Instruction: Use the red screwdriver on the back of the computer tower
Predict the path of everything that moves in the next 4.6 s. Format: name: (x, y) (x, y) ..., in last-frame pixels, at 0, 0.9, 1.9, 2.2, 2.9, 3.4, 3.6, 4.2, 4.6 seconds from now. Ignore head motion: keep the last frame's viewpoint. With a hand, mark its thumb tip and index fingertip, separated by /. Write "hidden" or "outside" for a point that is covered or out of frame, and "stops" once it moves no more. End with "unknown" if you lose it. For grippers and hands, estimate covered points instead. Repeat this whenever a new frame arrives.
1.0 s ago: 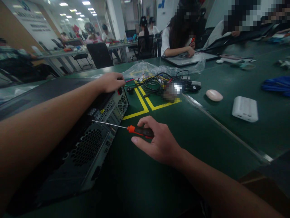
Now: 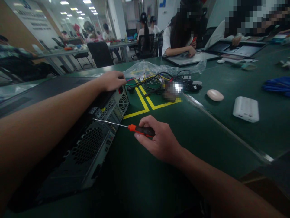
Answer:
right hand: (137, 135)/(140, 130) (135, 129)/(138, 132) (137, 136)/(140, 132) (137, 136)/(140, 132) (135, 131)/(137, 132) (136, 136)/(140, 132) stops

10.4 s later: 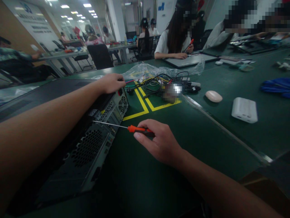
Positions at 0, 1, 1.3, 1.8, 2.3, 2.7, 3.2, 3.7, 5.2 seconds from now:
right hand: (134, 133)/(136, 132) (136, 137)/(137, 133) stops

